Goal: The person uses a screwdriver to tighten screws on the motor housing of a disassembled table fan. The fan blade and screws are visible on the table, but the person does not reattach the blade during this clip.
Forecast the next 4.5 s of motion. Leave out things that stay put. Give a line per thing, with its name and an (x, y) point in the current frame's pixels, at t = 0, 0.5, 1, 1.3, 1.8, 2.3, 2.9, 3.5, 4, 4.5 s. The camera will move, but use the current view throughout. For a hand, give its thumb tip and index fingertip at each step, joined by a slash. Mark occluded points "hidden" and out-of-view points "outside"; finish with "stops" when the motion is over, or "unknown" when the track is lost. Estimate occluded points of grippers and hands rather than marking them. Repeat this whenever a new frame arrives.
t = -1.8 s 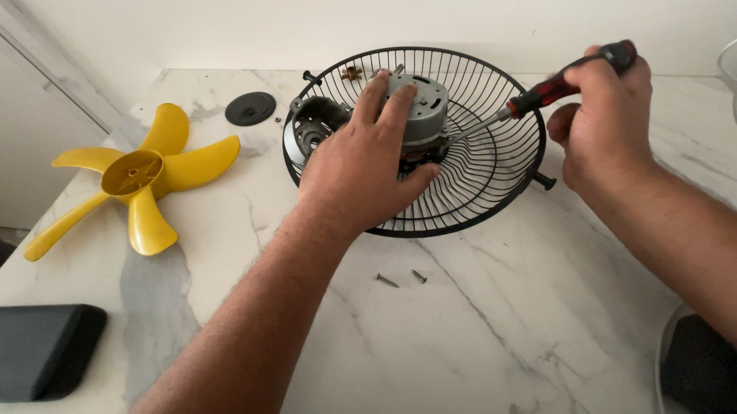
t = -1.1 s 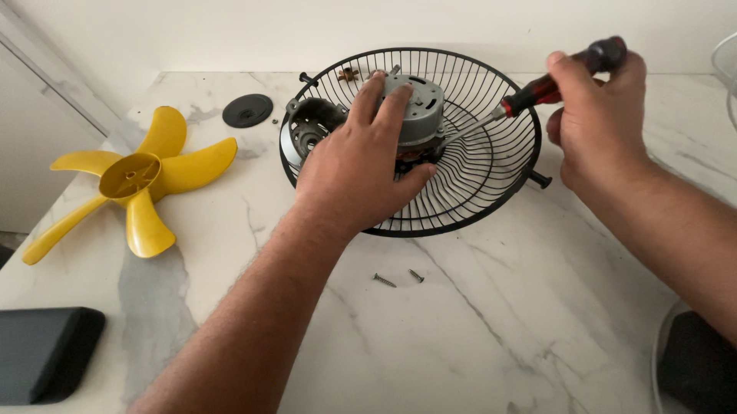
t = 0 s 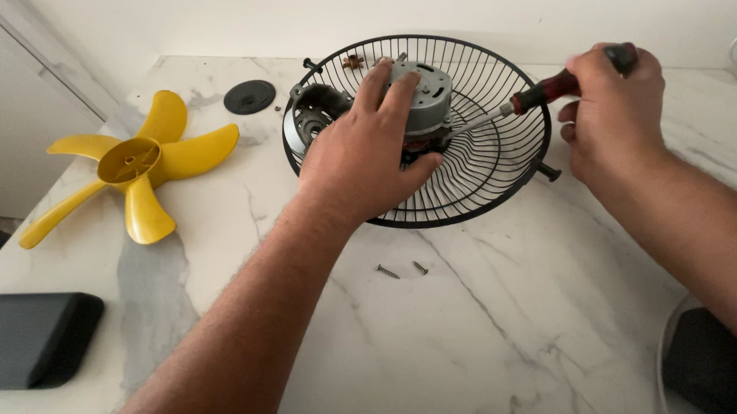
red and black screwdriver: (532, 98) (534, 100) (530, 100) (535, 104) (529, 103) (521, 106) (550, 97) (545, 88) stops
left hand: (431, 162)/(403, 72) (432, 163)/(410, 71) (428, 160)/(411, 78) (429, 164)/(419, 78) (429, 162)/(419, 79) (430, 163)/(414, 80) (430, 162)/(416, 77) (431, 161)/(413, 74) stops
right hand: (580, 61)/(585, 65) (581, 50)/(589, 74) (577, 82)/(576, 81) (601, 87)/(592, 82) (580, 64)/(573, 89) (586, 76)/(581, 64) (610, 60)/(607, 66) (609, 69)/(623, 45) (595, 59)/(599, 61) (588, 60)/(579, 76)

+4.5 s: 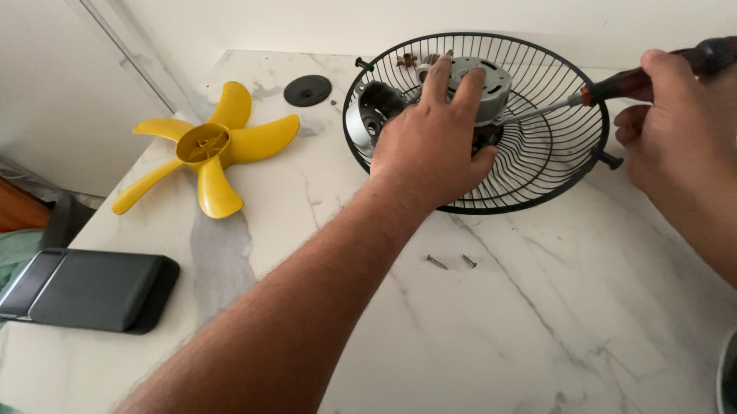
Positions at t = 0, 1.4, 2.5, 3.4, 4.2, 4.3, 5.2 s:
right hand: (657, 60)/(646, 77) (665, 69)/(630, 100) (635, 89)/(628, 84) (659, 78)/(635, 101) (663, 62)/(654, 61) (662, 66)/(651, 62) (664, 62)/(659, 61)

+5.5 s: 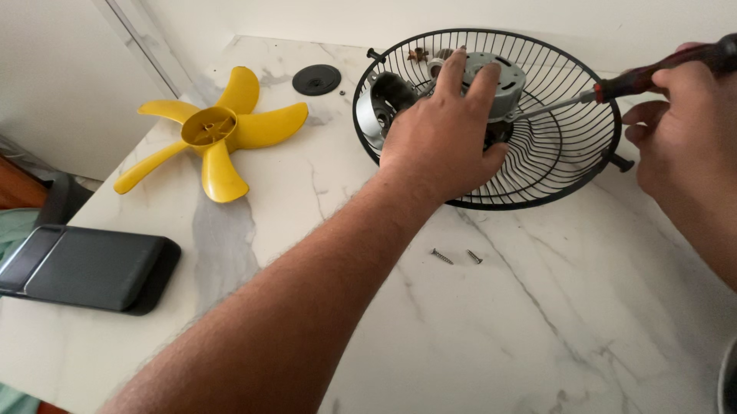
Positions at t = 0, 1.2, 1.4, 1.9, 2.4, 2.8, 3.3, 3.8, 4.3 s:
right hand: (665, 62)/(652, 72) (658, 63)/(651, 74) (663, 75)/(645, 87) (668, 70)/(661, 87) (675, 70)/(667, 79) (670, 72)/(666, 78) (676, 72)/(663, 75) (675, 74)/(664, 79) (679, 77)/(649, 83)

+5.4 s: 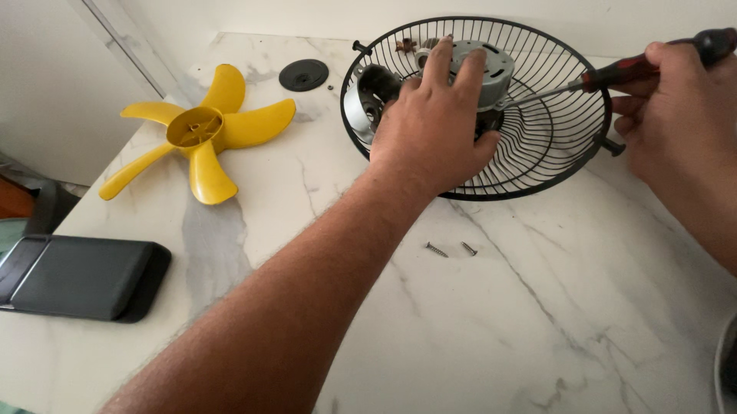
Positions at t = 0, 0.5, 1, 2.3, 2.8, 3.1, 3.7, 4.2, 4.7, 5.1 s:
grey metal fan motor: (478, 77) (476, 78) (475, 77) (473, 74) (472, 75) (475, 76) (463, 72) stops
left hand: (488, 138)/(472, 51) (486, 139)/(473, 47) (486, 139)/(475, 45) (495, 149)/(505, 91) (497, 136)/(484, 125) (494, 142)/(469, 149) (491, 144)/(483, 115) (489, 149)/(476, 136) (492, 142)/(477, 108) (492, 143)/(476, 103)
right hand: (654, 56)/(632, 73) (658, 53)/(632, 72) (657, 53)/(633, 72) (656, 54)/(632, 71) (655, 54)/(632, 74) (656, 52)/(632, 72) (665, 54)/(651, 69) (645, 46)/(655, 45) (657, 48)/(648, 50) (650, 60)/(645, 52)

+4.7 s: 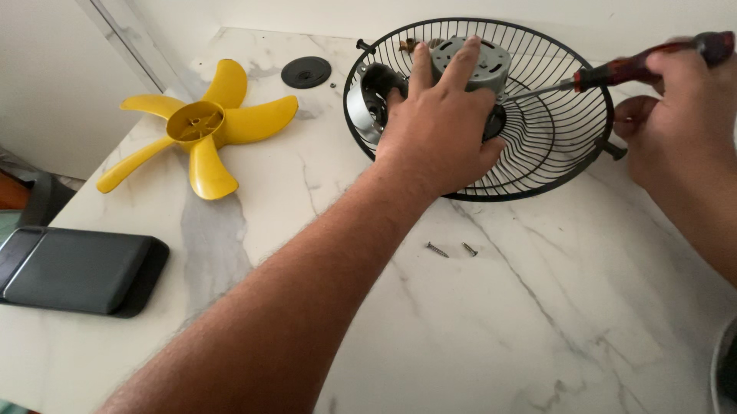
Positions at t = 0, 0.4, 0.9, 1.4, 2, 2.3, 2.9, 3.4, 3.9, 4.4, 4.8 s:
red and black screwdriver: (598, 76) (596, 79) (595, 81) (594, 80) (596, 79) (594, 80) (604, 84) (603, 81) (635, 77) (597, 76) (606, 75)
left hand: (495, 146)/(481, 112) (495, 147)/(480, 107) (492, 149)/(482, 99) (499, 144)/(479, 68) (496, 146)/(481, 56) stops
right hand: (658, 57)/(650, 60) (651, 69)/(647, 61) (655, 60)/(636, 81) (653, 60)/(637, 75) (651, 56)/(636, 71) (657, 67)/(642, 75) (668, 59)/(656, 69) (671, 61)/(655, 74) (707, 66)/(671, 87) (664, 55)/(631, 73) (678, 54)/(642, 73)

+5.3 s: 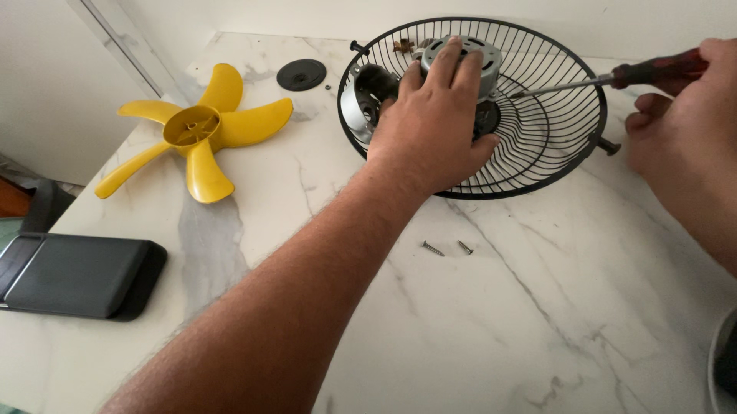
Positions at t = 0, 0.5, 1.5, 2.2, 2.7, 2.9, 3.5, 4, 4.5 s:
red and black screwdriver: (634, 74) (593, 67) (589, 69) stops
right hand: (703, 65)/(659, 82) (664, 43)/(662, 44) (647, 50)/(642, 55) (656, 51)/(660, 43) (657, 44)/(647, 56) (650, 48)/(652, 47) (649, 49)/(640, 54) (670, 42)/(655, 61) (653, 50)/(650, 53)

